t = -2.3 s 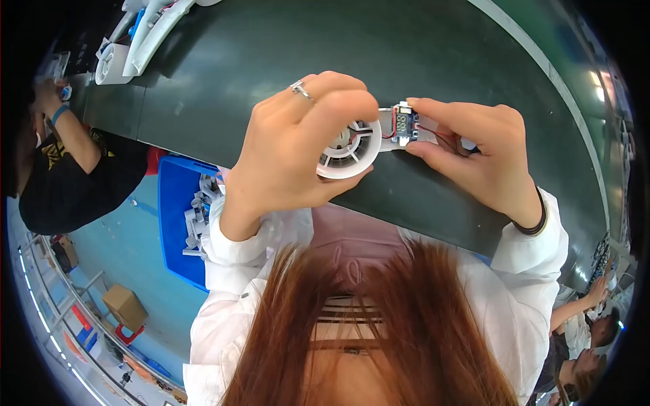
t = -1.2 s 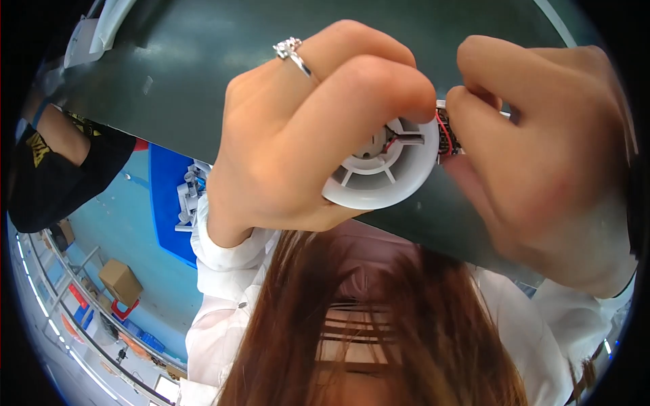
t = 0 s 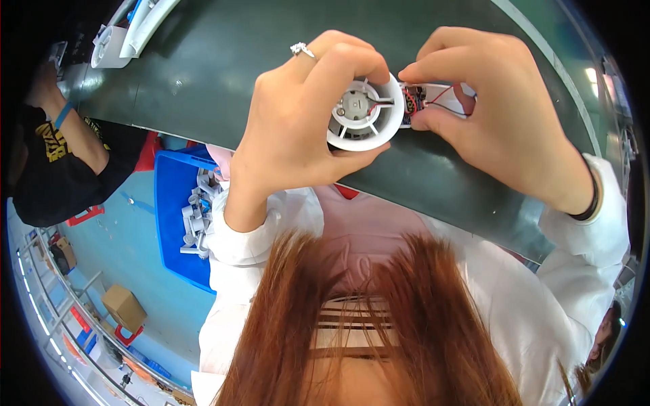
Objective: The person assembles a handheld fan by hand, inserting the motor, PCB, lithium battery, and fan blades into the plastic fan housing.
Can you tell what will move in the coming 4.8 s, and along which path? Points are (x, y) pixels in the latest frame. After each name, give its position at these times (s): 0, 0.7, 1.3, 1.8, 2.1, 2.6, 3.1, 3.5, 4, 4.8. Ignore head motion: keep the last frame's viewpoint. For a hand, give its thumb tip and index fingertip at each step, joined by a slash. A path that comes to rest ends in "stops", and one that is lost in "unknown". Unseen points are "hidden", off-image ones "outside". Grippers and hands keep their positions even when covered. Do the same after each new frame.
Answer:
white fan housing with motor: (371, 110) (345, 74) (336, 54) (319, 73) (293, 50) (342, 79) (432, 131) (436, 126) (468, 122) (453, 124)
small blue circuit board with display: (414, 101) (405, 113) (421, 121) (421, 117) (419, 114) (420, 114) (421, 117) (422, 120) stops
blue cylindrical battery: hidden hidden hidden (458, 91) (451, 77) (475, 92) (505, 123) (511, 105) (512, 118) (511, 140)
left hand: (374, 134)/(376, 76) (372, 129)/(368, 88) (383, 135)/(385, 89) (384, 144)/(385, 87) (382, 130)/(383, 84) (392, 136)/(390, 93) (386, 145)/(393, 82) (376, 150)/(383, 84) (383, 151)/(392, 85) (385, 151)/(389, 86)
right hand: (428, 118)/(408, 86) (418, 126)/(407, 88) (428, 133)/(423, 100) (430, 137)/(422, 100) (425, 132)/(415, 94) (420, 139)/(423, 99) (434, 143)/(430, 87) (480, 133)/(467, 81) (473, 141)/(467, 115) (435, 136)/(436, 101)

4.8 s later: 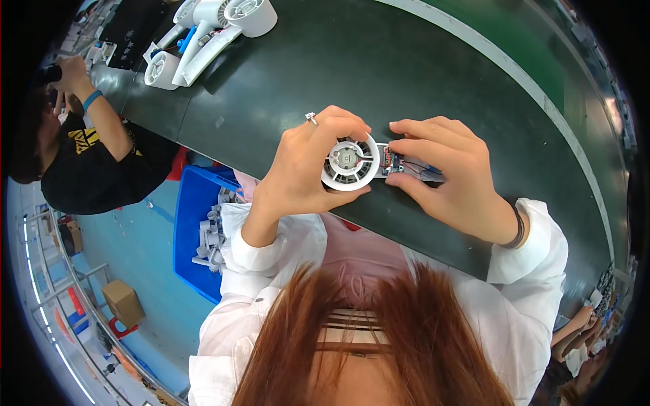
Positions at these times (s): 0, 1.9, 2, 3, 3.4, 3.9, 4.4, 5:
white fan housing with motor: (359, 161) outside outside outside hidden hidden hidden hidden
blue cylindrical battery: (435, 171) outside outside hidden hidden hidden hidden hidden
white fan housing with motor: (248, 17) (242, 19) (242, 19) (382, 92) (382, 94) (358, 125) (362, 126) (364, 132)
blue cylindrical battery: hidden hidden hidden (394, 171) (393, 169) (437, 184) (458, 169) (455, 155)
left hand: (364, 184)/(362, 136) (244, 65)/(219, 41) (246, 65)/(221, 40) (387, 191)/(381, 174) (353, 120)/(394, 77) (362, 145)/(375, 103) (361, 144)/(380, 104) (361, 144)/(382, 107)
right hand: (401, 173)/(398, 146) (320, 77)/(315, 58) (306, 77)/(303, 59) (437, 109)/(436, 89) (389, 178)/(423, 134) (424, 176)/(430, 149) (418, 167)/(436, 140) (424, 160)/(415, 132)

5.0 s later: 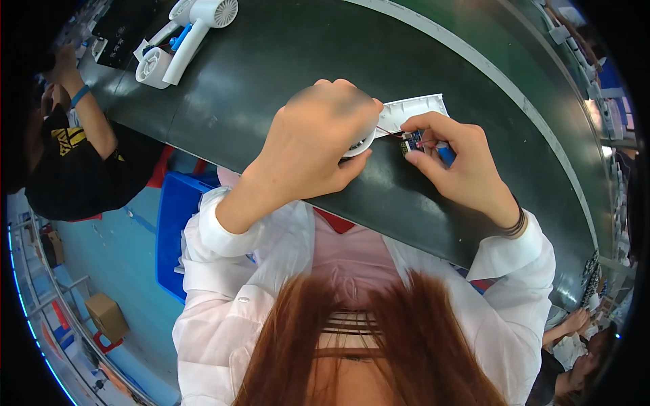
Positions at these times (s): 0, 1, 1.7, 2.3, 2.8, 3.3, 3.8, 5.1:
white fan housing with motor: (366, 130) (369, 126) (361, 141) (356, 154) (359, 153) (360, 147) (356, 146) (342, 146)
small blue circuit board with display: (412, 142) (421, 151) (402, 131) (392, 150) (398, 150) (400, 147) (395, 144) (387, 142)
blue cylindrical battery: (446, 153) hidden (446, 131) (441, 154) (441, 146) (440, 137) (433, 134) hidden
left hand: (357, 144)/(379, 108) (356, 145)/(380, 125) (360, 165)/(372, 107) (360, 176)/(361, 118) (365, 178)/(365, 117) (361, 173)/(365, 113) (358, 171)/(360, 109) (354, 179)/(345, 106)
right hand: (416, 159)/(409, 132) (424, 164)/(422, 137) (406, 143)/(408, 112) (402, 164)/(398, 134) (416, 163)/(404, 137) (405, 158)/(394, 128) (396, 151)/(389, 128) (409, 150)/(393, 126)

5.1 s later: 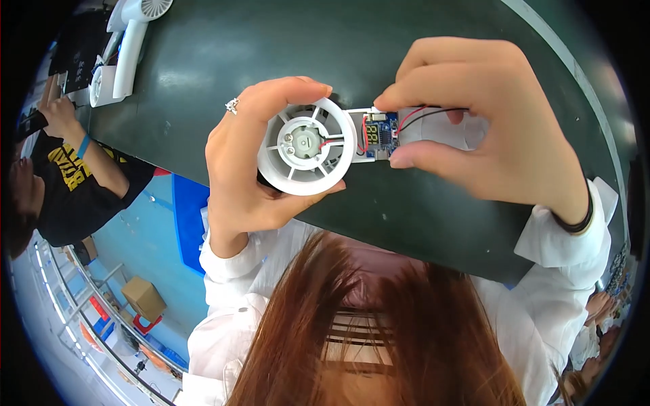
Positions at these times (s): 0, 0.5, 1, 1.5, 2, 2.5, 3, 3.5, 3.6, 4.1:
white fan housing with motor: (318, 144) (325, 156) (316, 154) (313, 150) (323, 146) (319, 139) (314, 135) (318, 138) (320, 141) (317, 144)
left hand: (344, 181)/(310, 87) (353, 179)/(324, 102) (352, 182)/(315, 101) (345, 176)/(310, 95) (346, 176)/(321, 90) (340, 173)/(317, 90) (335, 169)/(310, 84) (334, 170)/(310, 80) (334, 169)/(318, 85) (332, 173)/(317, 95)
right hand: (416, 148)/(385, 115) (429, 151)/(413, 121) (403, 156)/(405, 121) (403, 150)/(393, 118) (411, 144)/(402, 118) (427, 136)/(395, 108) (430, 137)/(386, 109) (430, 134)/(383, 107) (430, 134)/(389, 109) (390, 132)/(377, 114)

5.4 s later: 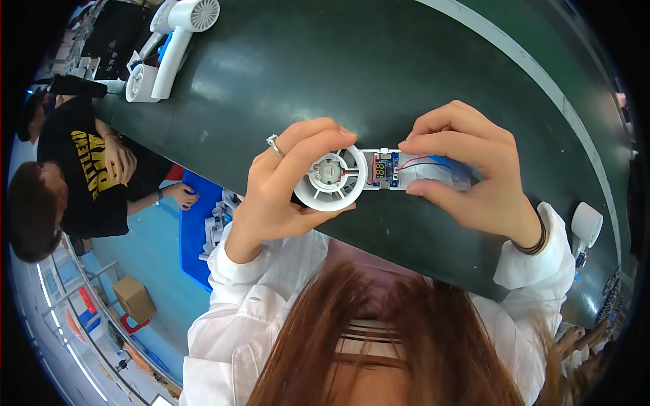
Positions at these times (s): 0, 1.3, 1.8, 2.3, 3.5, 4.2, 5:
white fan housing with motor: (340, 174) (324, 169) (306, 166) (312, 188) (334, 187) (346, 195) (361, 190)
small blue circuit board with display: (386, 170) (372, 164) (355, 162) (358, 185) (384, 182) (392, 190) (400, 181)
blue cylindrical battery: (450, 166) (425, 149) (419, 149) hidden (437, 175) (457, 182) (463, 164)
left hand: (354, 205)/(348, 138) (338, 198)/(334, 131) (308, 195)/(332, 143) (313, 204)/(336, 166) (329, 194)/(356, 163) (342, 195)/(370, 161) (356, 186)/(375, 141)
right hand: (419, 185)/(406, 148) (393, 168)/(392, 148) (379, 172)/(373, 149) (383, 190)/(385, 164) (403, 198)/(392, 175) (415, 203)/(411, 185) (426, 196)/(421, 177)

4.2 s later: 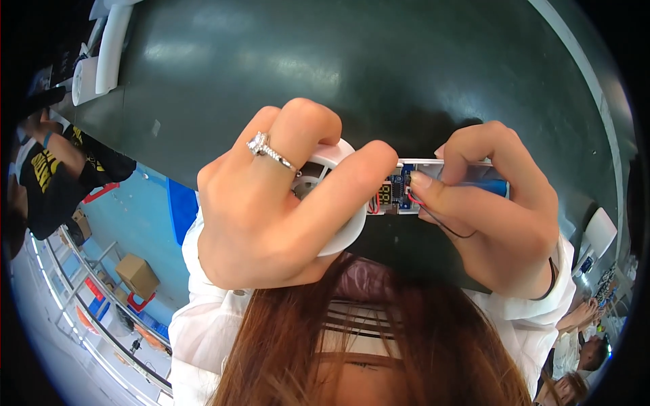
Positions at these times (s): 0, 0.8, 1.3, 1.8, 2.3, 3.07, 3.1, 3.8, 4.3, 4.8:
white fan housing with motor: (331, 196) (353, 189) (350, 174) (357, 180) (345, 162) (278, 130) (271, 131) (111, 85) hidden hidden
small blue circuit board with display: (396, 191) (408, 176) (419, 170) (427, 173) (414, 158) (338, 121) (326, 126) (170, 23) hidden hidden
blue cylindrical battery: (487, 188) (498, 163) (488, 142) (491, 186) (462, 160) (402, 117) (386, 122) hidden hidden hidden
left hand: (328, 191)/(365, 151) (347, 179)/(374, 126) (362, 191)/(345, 111) (366, 191)/(353, 110) (350, 174)/(335, 93) (294, 144)/(261, 70) (288, 144)/(254, 71) unknown
right hand: (426, 206)/(424, 187) (442, 196)/(440, 175) (417, 190)/(411, 136) (429, 201)/(414, 137) (425, 183)/(403, 119) (362, 141)/(309, 80) (353, 142)/(301, 81) (216, 88)/outside unknown

